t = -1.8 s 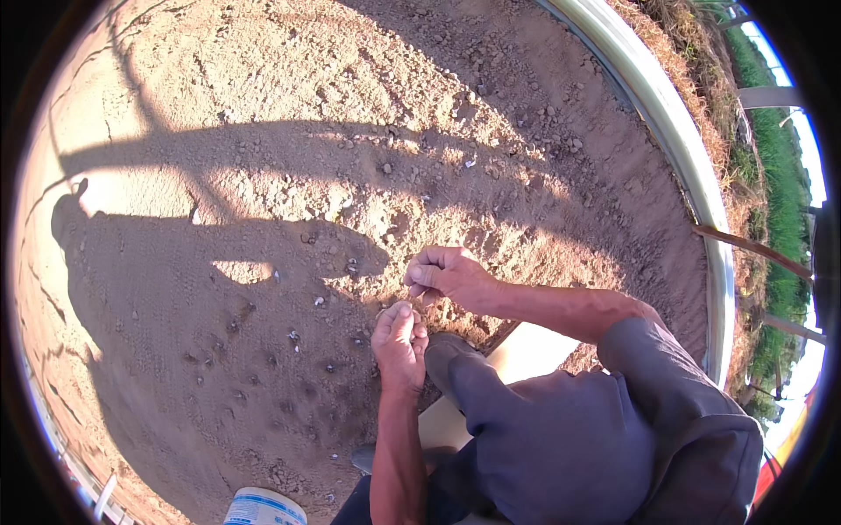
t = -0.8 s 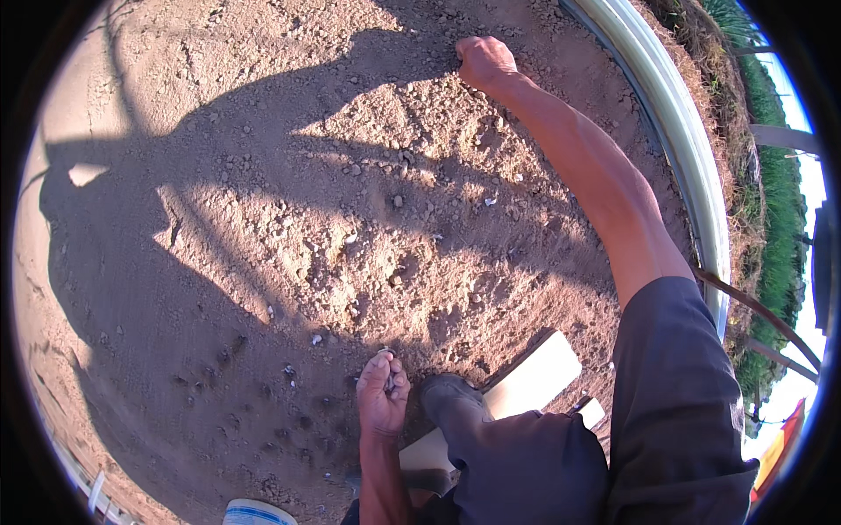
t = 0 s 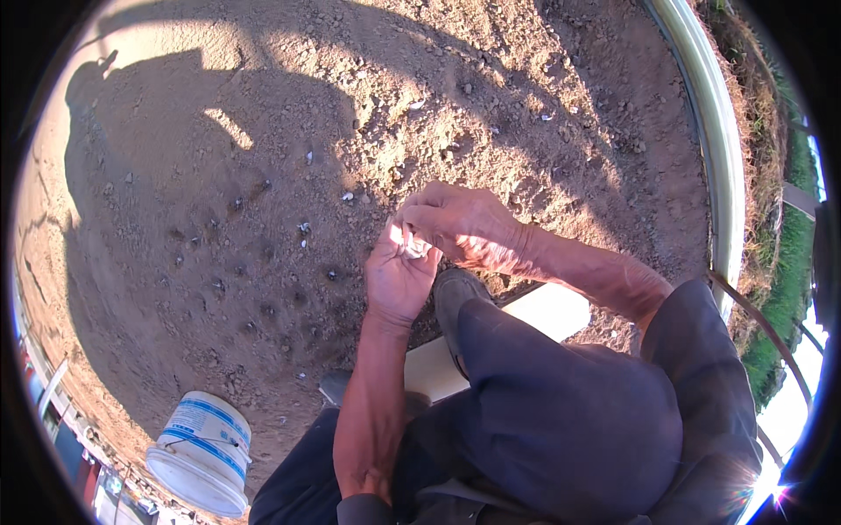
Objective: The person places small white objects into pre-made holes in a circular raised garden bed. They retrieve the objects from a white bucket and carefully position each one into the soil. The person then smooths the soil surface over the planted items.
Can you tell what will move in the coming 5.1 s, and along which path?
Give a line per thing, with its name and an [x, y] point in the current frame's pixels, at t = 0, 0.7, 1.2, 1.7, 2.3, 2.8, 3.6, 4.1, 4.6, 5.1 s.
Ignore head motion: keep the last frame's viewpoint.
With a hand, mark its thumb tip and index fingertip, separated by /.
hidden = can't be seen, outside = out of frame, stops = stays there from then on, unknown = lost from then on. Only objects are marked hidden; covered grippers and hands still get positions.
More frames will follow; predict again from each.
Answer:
handful of white garlic cloves: [417, 244] [415, 255] [422, 248] [416, 256] [414, 230] [413, 259] [409, 262] [407, 242] [404, 253] [401, 265]
left hand: [386, 223]/[410, 204] [397, 233]/[419, 210] [404, 227]/[419, 221] [402, 238]/[414, 234] [386, 216]/[407, 198] [393, 235]/[406, 223] [389, 245]/[398, 238] [379, 225]/[402, 211] [373, 232]/[403, 209] [380, 242]/[404, 224]
right hand: [426, 237]/[408, 217] [437, 253]/[419, 239] [436, 200]/[434, 187] [532, 26]/[528, 18] [509, 27]/[509, 16] [424, 245]/[413, 237] [494, 33]/[494, 33] [489, 30]/[482, 19] [427, 257]/[414, 248] [420, 269]/[411, 263]

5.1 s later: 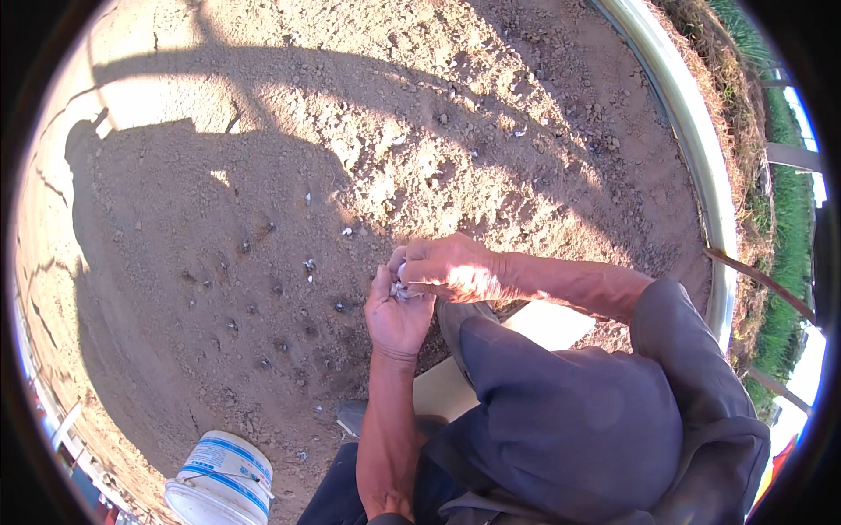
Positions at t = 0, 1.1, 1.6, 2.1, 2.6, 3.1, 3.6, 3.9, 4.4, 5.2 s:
handful of white garlic cloves: [403, 287] [407, 288] [404, 289] [395, 279] [411, 297] [400, 281] [390, 290] [391, 297] [382, 289] [394, 295]
left hand: [382, 268]/[402, 249] [387, 276]/[395, 270] [381, 279]/[394, 270] [354, 273]/[384, 248] [374, 273]/[409, 249] [373, 276]/[388, 262] [362, 283]/[371, 273] [364, 290]/[373, 282] [353, 284]/[367, 267] [367, 281]/[391, 262]
right hand: [421, 288]/[411, 283] [429, 86]/[426, 81] [415, 72]/[405, 74] [414, 274]/[404, 267] [426, 294]/[415, 283] [420, 313]/[412, 308] [398, 104]/[394, 106] [377, 96]/[373, 101] [367, 131]/[369, 131] [400, 299]/[393, 287]

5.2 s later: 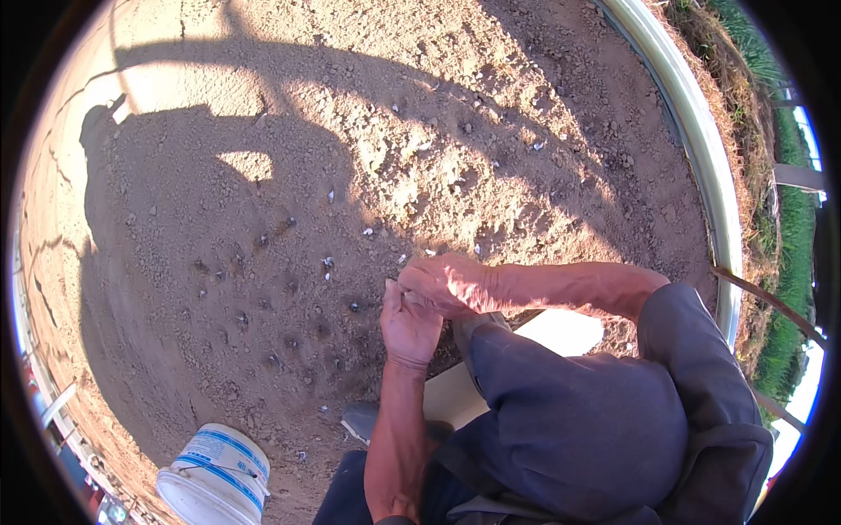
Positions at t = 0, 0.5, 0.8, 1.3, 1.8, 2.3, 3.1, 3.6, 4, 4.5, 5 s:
handful of white garlic cloves: [413, 298] [414, 308] [412, 309] [410, 310] [410, 313] [412, 314] [405, 309] [401, 298] [396, 304] [391, 311] [384, 330]
white garlic clove: hidden [373, 127] [380, 144] [386, 140] [391, 136] hidden hidden hidden hidden hidden hidden
white garlic clove: hidden hidden hidden hidden hidden hidden hidden hidden hidden [382, 193] [342, 162]
left hand: [386, 283]/[412, 264] [386, 300]/[402, 288] unknown
right hand: [418, 302]/[413, 289] [374, 122]/[373, 127] [384, 149]/[385, 143] [388, 140]/[391, 136] [394, 134]/[395, 130] [386, 149]/[385, 146] [367, 126]/[361, 123] [392, 277]/[384, 267] [411, 317]/[403, 309] [379, 188]/[378, 192] [346, 157]/[345, 155]

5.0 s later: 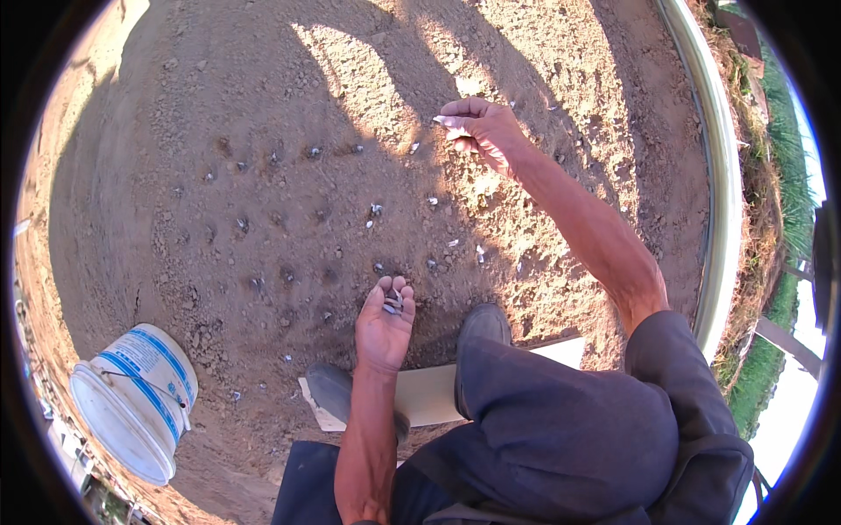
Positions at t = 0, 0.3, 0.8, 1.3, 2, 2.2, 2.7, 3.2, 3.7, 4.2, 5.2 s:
handful of white garlic cloves: [393, 302] [395, 303] [395, 302] [395, 302] [394, 301] [394, 301] [394, 301] [392, 298] [387, 287] [386, 268] [305, 310]
white garlic clove: [439, 119] [433, 98] [423, 110] [451, 80] [440, 82] [434, 86] [424, 93] [409, 99] [423, 100] hidden hidden
right hand: [447, 117]/[444, 115] [438, 100]/[433, 95] [422, 109]/[421, 102] [446, 77]/[443, 73] [440, 80]/[434, 75] [435, 80]/[429, 79] [425, 89]/[422, 87] [416, 98]/[417, 102] [423, 93]/[424, 96] [414, 102]/[414, 101] [433, 234]/[433, 246]

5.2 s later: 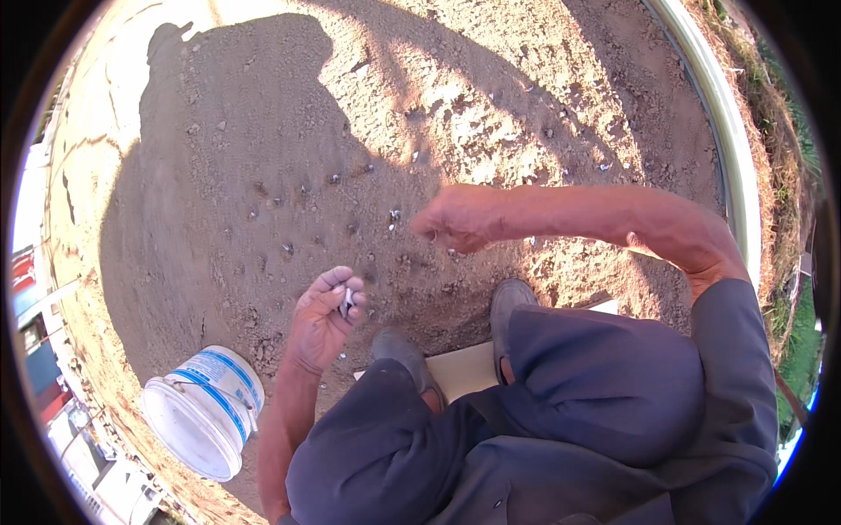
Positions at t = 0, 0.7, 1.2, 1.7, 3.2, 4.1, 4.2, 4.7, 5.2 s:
handful of white garlic cloves: [346, 302] [389, 286] [397, 281] [376, 277] [355, 266] [333, 273] [319, 289] [316, 286] [313, 284]
white garlic clove: hidden hidden hidden [383, 246] hidden [362, 223] [364, 170] [339, 133] hidden
left hand: [332, 284]/[345, 272] [361, 255]/[411, 249] [382, 258]/[410, 254] [371, 256]/[377, 254] [325, 261]/[353, 239] [315, 262]/[328, 257] [301, 267]/[311, 272] [303, 263]/[312, 278] [303, 264]/[312, 280]
right hand: [444, 224]/[445, 234] [409, 282]/[388, 280] [399, 286]/[401, 274] [388, 242]/[393, 235] [353, 242]/[356, 234] [367, 220]/[365, 217] [368, 171]/[366, 171] [342, 129]/[340, 127] [335, 131]/[334, 127]

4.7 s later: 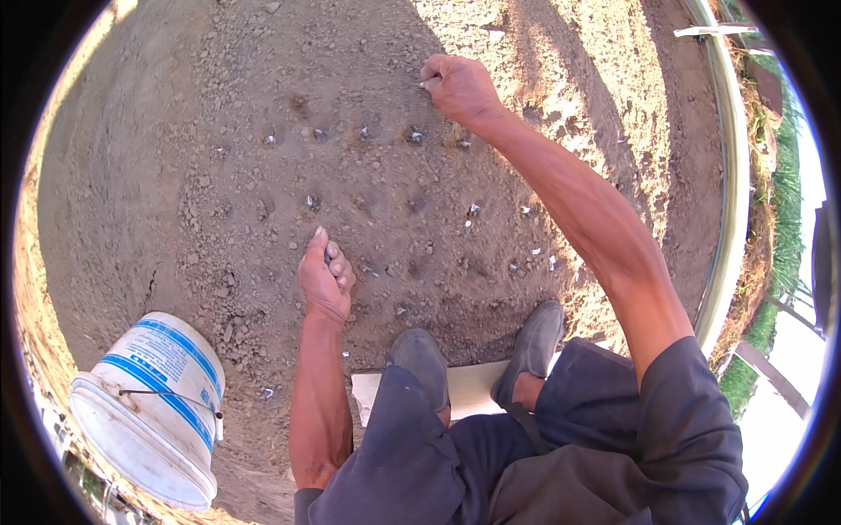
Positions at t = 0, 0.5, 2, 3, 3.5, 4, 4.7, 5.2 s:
right hand: [432, 83]/[428, 79] [416, 80]/[416, 75] [477, 85]/[478, 83] [479, 82]/[484, 85] [475, 94]/[476, 87] [478, 82]/[482, 84] [474, 81]/[483, 84] [477, 93]/[475, 86]

